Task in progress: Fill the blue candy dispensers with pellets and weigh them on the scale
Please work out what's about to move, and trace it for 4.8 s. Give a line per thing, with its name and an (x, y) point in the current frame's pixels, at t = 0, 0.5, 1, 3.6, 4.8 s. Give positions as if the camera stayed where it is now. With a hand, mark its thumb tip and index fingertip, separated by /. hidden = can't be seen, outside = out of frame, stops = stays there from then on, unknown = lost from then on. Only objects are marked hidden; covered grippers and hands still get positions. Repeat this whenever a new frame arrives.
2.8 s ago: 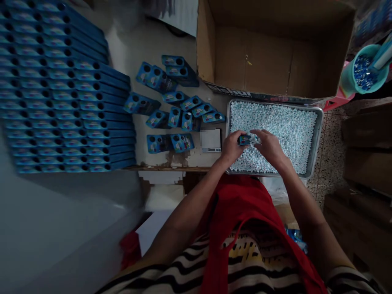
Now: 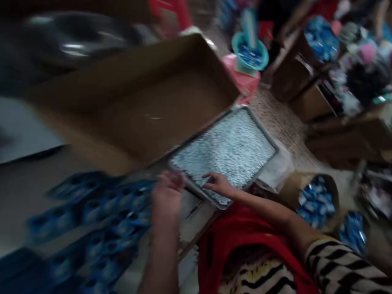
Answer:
shallow rectangular cardboard box: (141, 105) (219, 97) (276, 92) (289, 147) (289, 147)
right hand: (198, 188)/(200, 179) (299, 221)/(296, 222) (302, 210)/(299, 211) (283, 200)/(281, 200) (309, 220)/(307, 222)

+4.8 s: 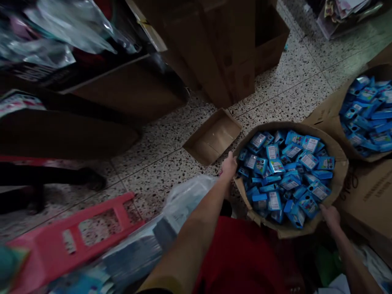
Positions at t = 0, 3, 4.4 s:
large rounded carton of blue dispensers: (287, 178) (242, 142) (243, 142)
right hand: (320, 203)/(319, 208) (266, 145)/(276, 136) (258, 143)/(271, 136)

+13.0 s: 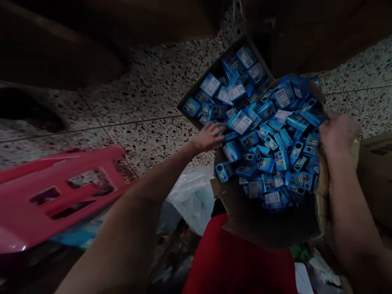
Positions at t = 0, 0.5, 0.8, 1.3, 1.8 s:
left hand: (221, 142)/(223, 136) (236, 153)/(251, 153) (224, 121)/(231, 113) (260, 147)/(270, 142) (224, 111)/(224, 110)
right hand: (324, 116)/(321, 114) (327, 118)/(320, 117) (330, 121)/(329, 118) (326, 122)/(325, 121) (326, 122)/(324, 121)

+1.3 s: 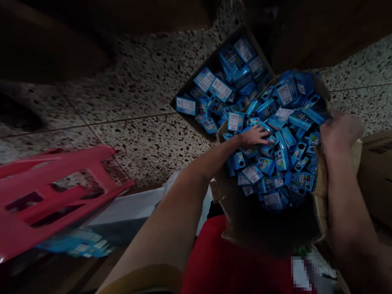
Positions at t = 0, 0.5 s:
left hand: (260, 147)/(270, 142) (222, 109)/(222, 108)

